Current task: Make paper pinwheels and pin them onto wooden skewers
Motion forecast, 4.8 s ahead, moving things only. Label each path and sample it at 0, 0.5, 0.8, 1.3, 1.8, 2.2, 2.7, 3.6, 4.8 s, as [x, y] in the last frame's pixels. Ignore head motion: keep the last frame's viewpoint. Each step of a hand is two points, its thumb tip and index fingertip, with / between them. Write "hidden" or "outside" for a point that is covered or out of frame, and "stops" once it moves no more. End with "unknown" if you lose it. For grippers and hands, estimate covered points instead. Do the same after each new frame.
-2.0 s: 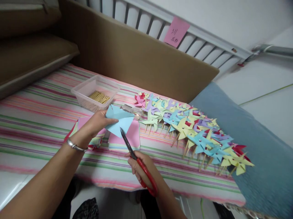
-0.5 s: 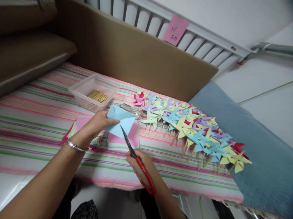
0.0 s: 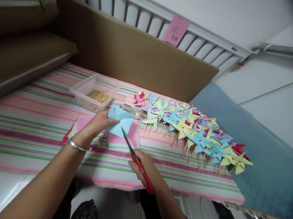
light blue paper square: [119, 121] [124, 136] [132, 140] [127, 145] [133, 133] [130, 129] [120, 120] [117, 118] [117, 120]
red-handled scissors: [136, 159] [156, 143] [151, 141] [151, 139] [155, 134] [151, 134] [141, 146] [135, 153] [135, 155]
left hand: [121, 122]/[120, 119] [124, 136]/[125, 133] [134, 142]/[136, 138] [129, 143]/[129, 140] [128, 119]/[133, 123] [135, 130]/[132, 124] [123, 122]/[121, 118] [120, 119]/[121, 112] [119, 121]/[119, 115]
right hand: [129, 162]/[127, 159] [146, 146]/[147, 136] [141, 144]/[143, 136] [141, 140]/[143, 131] [145, 133]/[149, 128] [141, 133]/[146, 128] [132, 145]/[131, 137] [125, 152]/[125, 150] [124, 155]/[125, 153]

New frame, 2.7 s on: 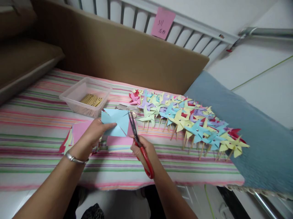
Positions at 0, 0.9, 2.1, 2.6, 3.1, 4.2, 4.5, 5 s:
light blue paper square: [115, 122] [112, 120] [112, 122] [107, 120] [129, 148] [110, 121] stops
red-handled scissors: [140, 145] [135, 152] [135, 154] [146, 154] [145, 141] [134, 151] stops
left hand: [118, 123]/[117, 119] [115, 121]/[116, 114] [114, 124]/[114, 116] [107, 122]/[109, 115] [130, 149]/[131, 149] [113, 122]/[112, 114] [112, 121]/[111, 110] [115, 121]/[113, 114]
right hand: [130, 146]/[129, 137] [124, 154]/[125, 151] [124, 156]/[126, 154] [142, 157]/[138, 154] [139, 146]/[137, 135] [125, 155]/[125, 150] [124, 156]/[126, 156] [125, 155]/[126, 155]

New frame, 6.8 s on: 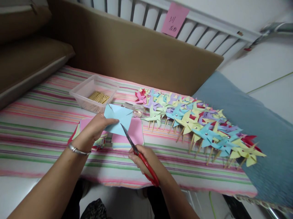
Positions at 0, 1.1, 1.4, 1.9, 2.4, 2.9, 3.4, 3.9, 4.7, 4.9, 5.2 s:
light blue paper square: [119, 120] [134, 136] [136, 131] [128, 124] [120, 119] [119, 119] [120, 120] [120, 120] [120, 121] [116, 117] [122, 128]
red-handled scissors: [138, 153] [153, 133] [154, 132] [149, 137] [145, 152] [143, 154] [143, 154] [143, 154] [142, 154] [143, 155] [159, 143]
left hand: [121, 120]/[120, 113] [133, 129]/[134, 129] [141, 133]/[140, 126] [132, 126]/[130, 123] [123, 121]/[122, 116] [122, 121]/[121, 116] [122, 122]/[121, 118] [124, 122]/[123, 118] [122, 123]/[121, 118] [118, 119]/[117, 112] [121, 130]/[122, 127]
right hand: [130, 156]/[130, 155] [142, 136]/[145, 126] [144, 132]/[147, 124] [140, 139]/[142, 129] [135, 153]/[135, 151] [133, 157]/[134, 156] [132, 156]/[133, 156] [132, 156]/[133, 156] [131, 157]/[133, 158] [139, 162]/[141, 162] [150, 146]/[149, 137]

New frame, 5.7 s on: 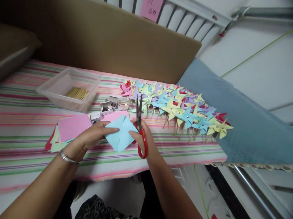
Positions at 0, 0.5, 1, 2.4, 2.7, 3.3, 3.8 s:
light blue paper square: [121, 133] [112, 120] [99, 117] [101, 118] [101, 118] [102, 119] [92, 122]
red-handled scissors: [140, 127] [135, 127] [127, 145] [126, 146] [126, 146] [126, 147] [155, 147]
left hand: [119, 130]/[120, 130] [116, 121]/[114, 116] [102, 117]/[101, 111] [102, 118]/[102, 113] [103, 118]/[102, 113] [103, 120]/[103, 114] [93, 125]/[94, 120]
right hand: [130, 132]/[132, 123] [126, 131]/[128, 121] [119, 148]/[120, 149] [117, 150]/[119, 151] [116, 150]/[119, 151] [119, 151]/[122, 151] [156, 150]/[151, 141]

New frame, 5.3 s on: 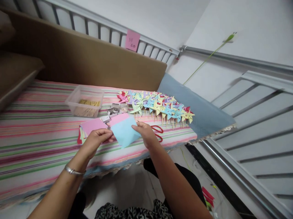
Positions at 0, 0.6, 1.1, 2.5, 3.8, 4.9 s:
light blue paper square: [125, 131] [118, 130] [116, 134] [107, 132] [150, 126] [152, 138]
left hand: [114, 133]/[114, 135] [106, 123]/[120, 131] [105, 126]/[114, 126] [108, 133]/[107, 130] [153, 127]/[149, 128] [160, 142]/[154, 140]
right hand: [132, 126]/[132, 128] [127, 131]/[121, 131] [132, 136]/[124, 139] [117, 149]/[106, 148] [155, 139]/[151, 140] [155, 142]/[155, 143]

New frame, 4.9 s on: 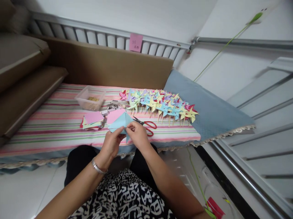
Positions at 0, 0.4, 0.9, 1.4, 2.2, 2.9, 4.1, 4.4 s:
light blue paper square: [123, 124] [121, 129] [128, 137] [127, 139] [120, 130] [122, 130] [123, 133] [125, 134]
left hand: [125, 127]/[124, 126] [125, 133]/[121, 129] [129, 139]/[127, 132] [129, 141]/[128, 137] [121, 133]/[119, 130] [123, 134]/[122, 133] [127, 136]/[126, 136] [125, 137]/[124, 135]
right hand: [127, 128]/[127, 129] [125, 133]/[125, 135] [130, 136]/[130, 129] [128, 138]/[131, 129] [130, 138]/[128, 138] [126, 136]/[125, 136] [127, 135]/[127, 136] [130, 135]/[132, 127]

